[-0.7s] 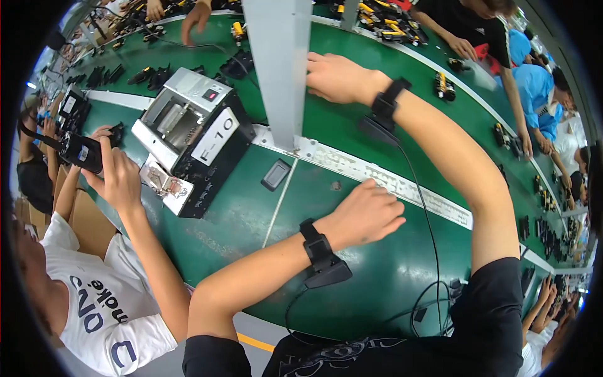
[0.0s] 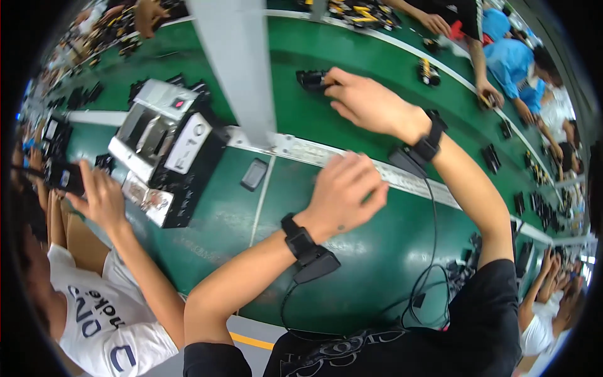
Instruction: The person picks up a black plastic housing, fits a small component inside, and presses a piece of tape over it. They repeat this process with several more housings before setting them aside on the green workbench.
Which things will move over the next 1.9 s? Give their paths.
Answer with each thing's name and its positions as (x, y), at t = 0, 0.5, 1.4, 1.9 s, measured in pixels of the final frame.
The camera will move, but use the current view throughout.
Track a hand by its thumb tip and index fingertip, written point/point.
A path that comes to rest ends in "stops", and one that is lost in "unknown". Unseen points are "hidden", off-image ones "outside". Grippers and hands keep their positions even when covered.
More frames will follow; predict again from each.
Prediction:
black plastic housing: (316, 80) (377, 161) (388, 197) (389, 196)
small black component: hidden hidden (433, 228) (429, 200)
left hand: (380, 190)/(374, 186) (364, 193)/(372, 180) (374, 216)/(380, 205) (380, 220)/(382, 202)
right hand: (334, 109)/(326, 97) (465, 252)/(469, 239) (436, 233)/(437, 228) (431, 203)/(429, 191)

